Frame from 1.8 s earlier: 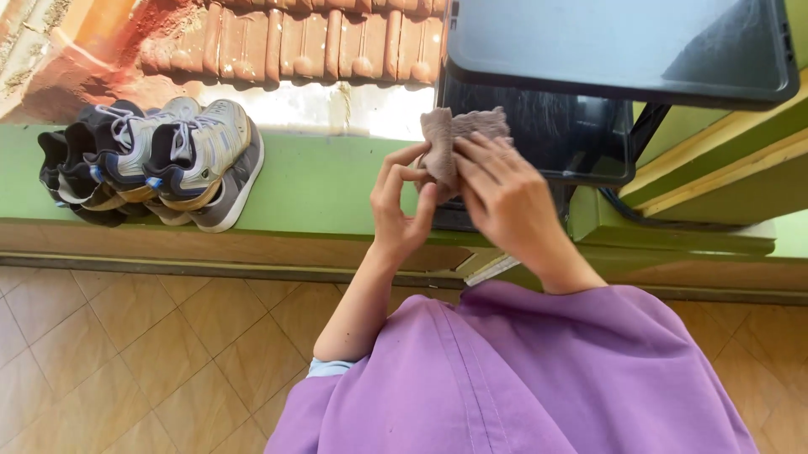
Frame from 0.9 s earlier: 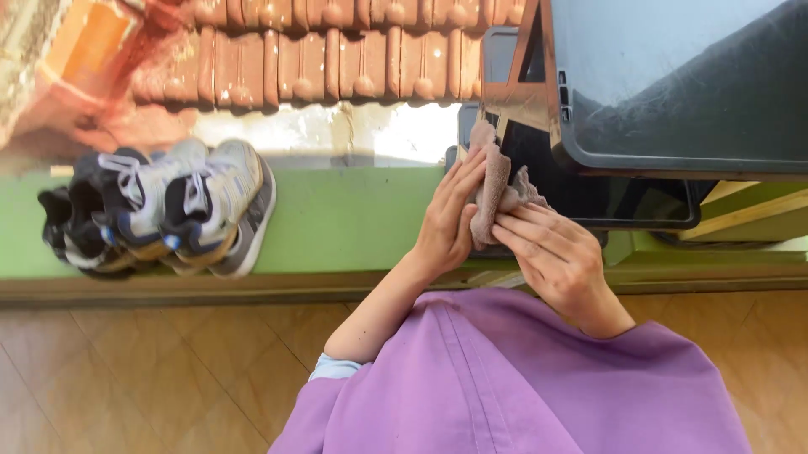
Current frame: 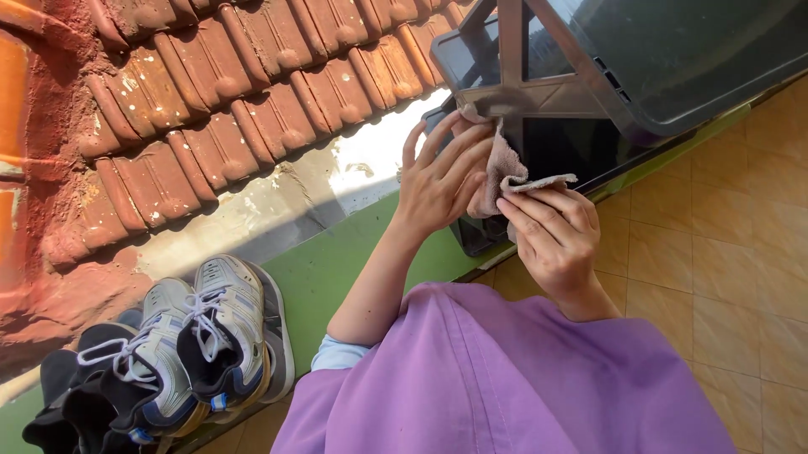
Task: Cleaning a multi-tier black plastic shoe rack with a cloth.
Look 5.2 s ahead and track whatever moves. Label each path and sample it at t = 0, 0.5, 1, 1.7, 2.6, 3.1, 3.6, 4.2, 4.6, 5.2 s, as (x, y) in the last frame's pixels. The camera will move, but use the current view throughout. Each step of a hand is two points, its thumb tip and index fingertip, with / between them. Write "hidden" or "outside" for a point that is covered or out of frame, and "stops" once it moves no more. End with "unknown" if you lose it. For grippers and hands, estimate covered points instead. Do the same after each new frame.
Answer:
grey-pink cleaning cloth: (504, 168) (506, 176) (509, 174) (513, 175) (511, 173) (507, 174) (502, 173) (471, 97) (470, 80) (470, 65)
left hand: (481, 167)/(488, 135) (482, 164)/(495, 138) (483, 159)/(497, 131) (489, 167)/(501, 141) (491, 157)/(502, 132) (488, 160)/(496, 150) (478, 158)/(480, 145) (458, 98)/(466, 75) (461, 89)/(471, 63) (459, 82)/(466, 61)
right hand: (512, 206)/(500, 197) (516, 219)/(507, 208) (527, 217)/(518, 207) (527, 216)/(518, 204) (517, 220)/(508, 212) (510, 221)/(497, 211) (500, 229)/(485, 214) (463, 151)/(461, 122) (453, 146)/(446, 108) (446, 138)/(441, 92)

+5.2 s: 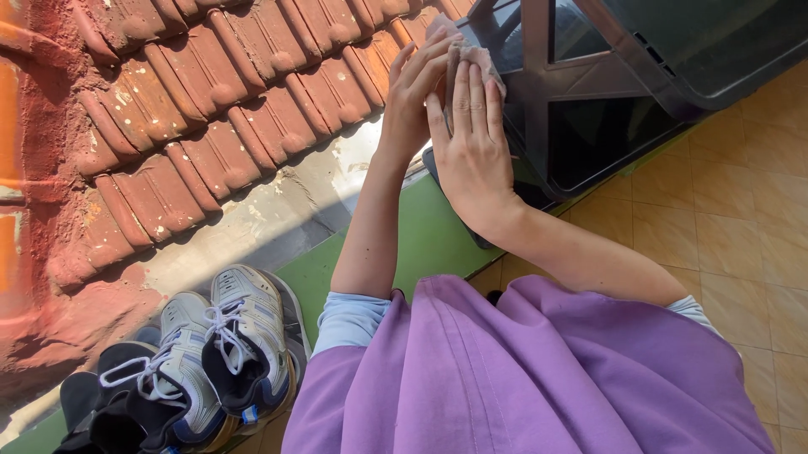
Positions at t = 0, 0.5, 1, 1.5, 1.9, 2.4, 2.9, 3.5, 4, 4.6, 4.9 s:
left hand: (453, 76)/(459, 53) (447, 72)/(452, 44) (454, 67)/(458, 48) (450, 59)/(453, 40) (456, 70)/(459, 50) (447, 72)/(451, 43) (445, 75)/(449, 48) (440, 73)/(450, 47) (441, 78)/(449, 47) (437, 72)/(450, 44) (443, 79)/(453, 51)
right hand: (447, 135)/(438, 88) (442, 118)/(440, 73) (448, 117)/(436, 79) (453, 106)/(436, 71) (453, 104)/(441, 84) (443, 114)/(427, 74) (438, 123)/(426, 81) (434, 123)/(422, 78) (434, 122)/(424, 76) (435, 128)/(421, 84) (434, 131)/(421, 93)

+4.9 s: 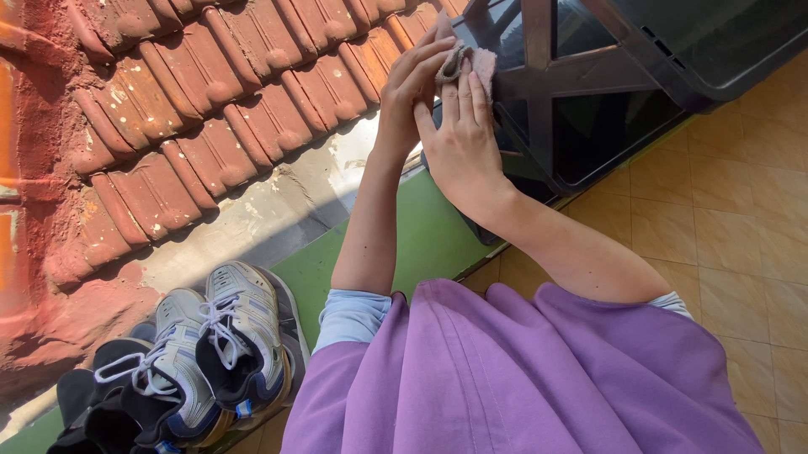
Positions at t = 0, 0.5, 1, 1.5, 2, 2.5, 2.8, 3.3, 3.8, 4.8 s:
grey-pink cleaning cloth: (460, 62) (470, 50) (461, 60) (460, 84) (469, 99) (475, 104) (476, 105) (455, 163) (475, 146) (497, 168)
left hand: (444, 76)/(453, 48) (463, 55)/(477, 31) (457, 57)/(462, 40) (440, 90)/(440, 71) (460, 124)/(452, 101) (465, 122)/(459, 101) (461, 122)/(460, 109) (444, 171)/(442, 174) (432, 132)/(436, 122) (489, 159)/(495, 144)
right hand: (435, 128)/(422, 90) (436, 104)/(435, 52) (447, 113)/(424, 68) (440, 146)/(421, 117) (449, 158)/(442, 130) (456, 157)/(447, 123) (475, 157)/(474, 116) (463, 188)/(461, 180) (496, 194)/(486, 186) (509, 185)/(506, 164)

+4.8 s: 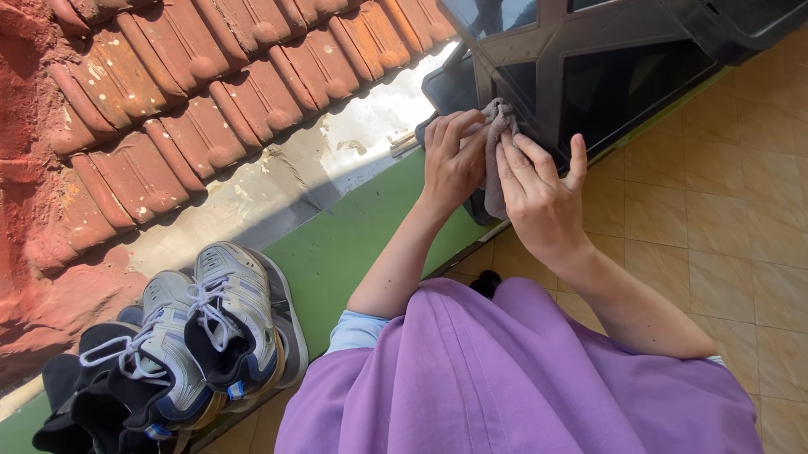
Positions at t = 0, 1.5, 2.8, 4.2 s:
grey-pink cleaning cloth: (495, 145) (468, 112) (478, 105) (475, 88)
left hand: (487, 137)/(493, 121) (472, 118)/(465, 87) (472, 111)/(470, 91) (468, 103)/(466, 75)
right hand: (507, 163)/(504, 141) (491, 141)/(490, 116) (492, 140)/(491, 114) (486, 123)/(488, 108)

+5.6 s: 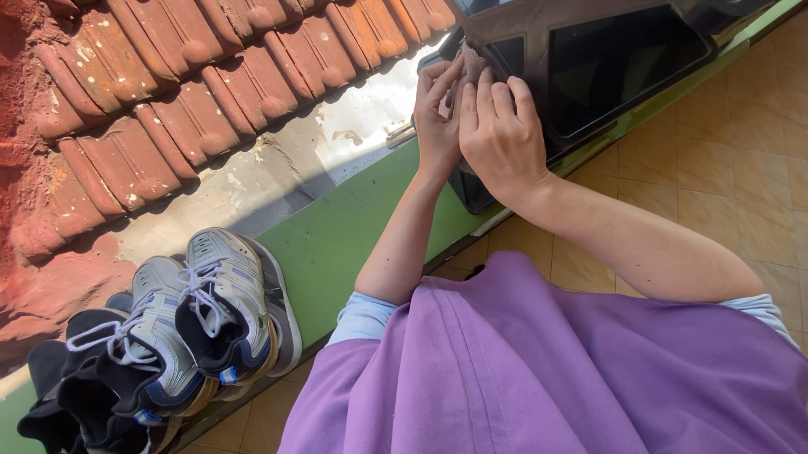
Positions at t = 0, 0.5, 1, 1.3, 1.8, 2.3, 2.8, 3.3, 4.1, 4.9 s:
grey-pink cleaning cloth: (470, 69) (473, 81) (470, 124) (488, 159) (483, 163) (477, 156) (478, 164) (475, 167) (474, 152) (470, 160)
left hand: (469, 82)/(465, 51) (469, 98)/(466, 66) (470, 132)/(468, 107) (477, 150)/(478, 127) (472, 164)/(477, 144) (468, 158)/(469, 139) (469, 167)/(471, 149) (464, 161)/(464, 151) (462, 143)/(462, 126) (463, 159)/(468, 144)
right hand: (478, 111)/(475, 80) (480, 120)/(481, 101) (473, 166)/(467, 147) (492, 177)/(484, 165) (501, 164)/(494, 149) (499, 160)/(492, 146) (497, 169)/(490, 156) (498, 176)/(489, 163) (484, 177)/(474, 167) (483, 184)/(472, 174)

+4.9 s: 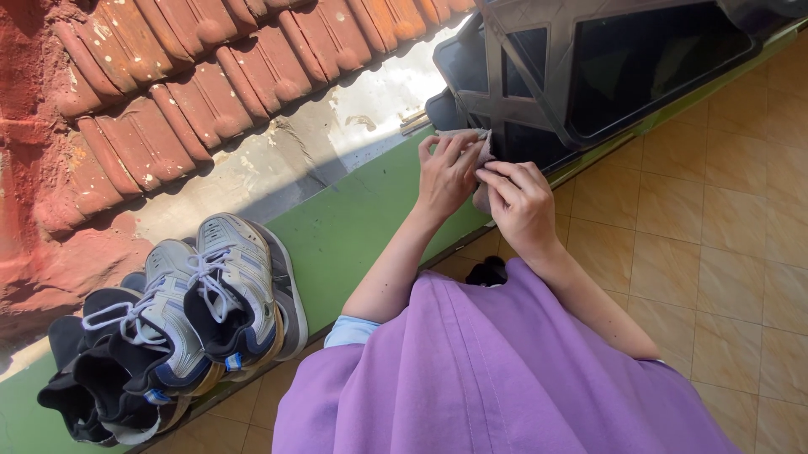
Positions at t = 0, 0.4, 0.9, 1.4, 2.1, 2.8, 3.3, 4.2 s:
grey-pink cleaning cloth: (481, 154) (483, 152) (449, 96) (448, 85) (440, 67) (439, 48) (445, 52) (434, 66)
left hand: (475, 153)/(481, 137) (474, 145)/(477, 128) (447, 102)/(444, 90) (445, 103)/(446, 92) (436, 72)/(437, 65) (436, 48)/(441, 44) (444, 46)/(448, 43) (436, 58)/(437, 56)
right hand: (492, 180)/(482, 168) (491, 181)/(479, 168) (454, 141)/(446, 121) (448, 121)/(453, 107) (444, 116)/(450, 100) (429, 109)/(436, 75) (432, 113)/(436, 76) (431, 123)/(436, 86)

